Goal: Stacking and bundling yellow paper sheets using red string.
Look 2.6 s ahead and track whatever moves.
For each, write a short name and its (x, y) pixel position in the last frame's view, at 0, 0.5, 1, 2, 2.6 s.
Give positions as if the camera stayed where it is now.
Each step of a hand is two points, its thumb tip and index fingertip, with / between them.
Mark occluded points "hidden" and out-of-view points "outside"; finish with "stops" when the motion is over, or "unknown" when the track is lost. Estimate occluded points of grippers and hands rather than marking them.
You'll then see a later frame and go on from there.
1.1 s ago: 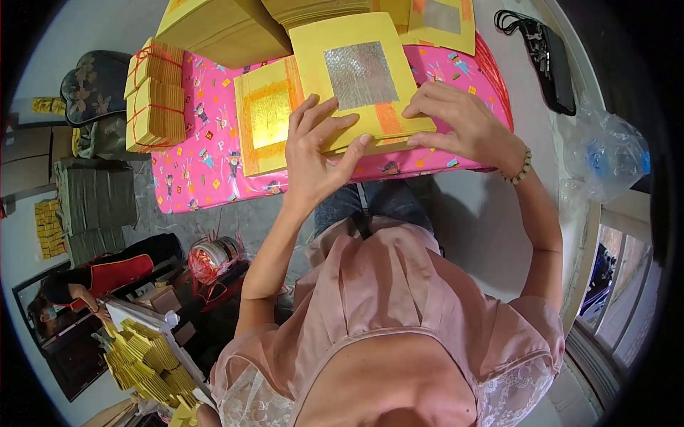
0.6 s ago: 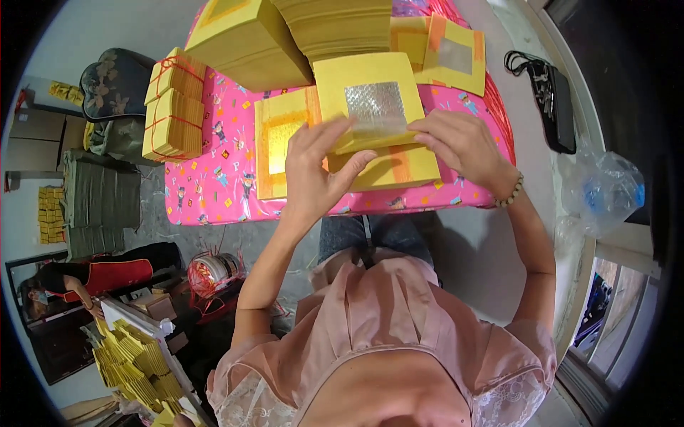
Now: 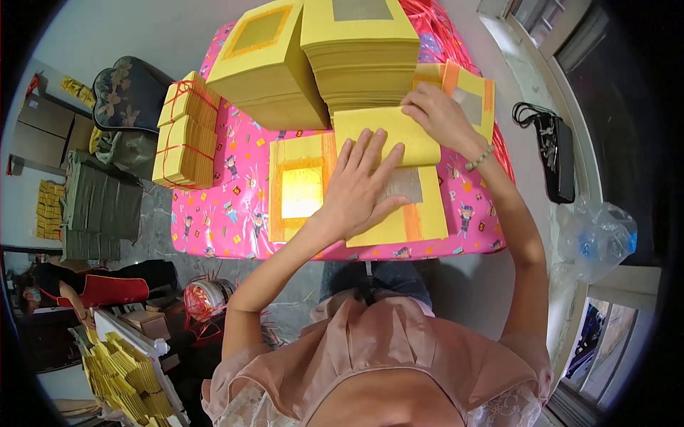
right hand: (408, 107)/(410, 101) (382, 110)/(382, 105) (384, 117)/(381, 109) (410, 203)/(401, 158) (414, 188)/(400, 159)

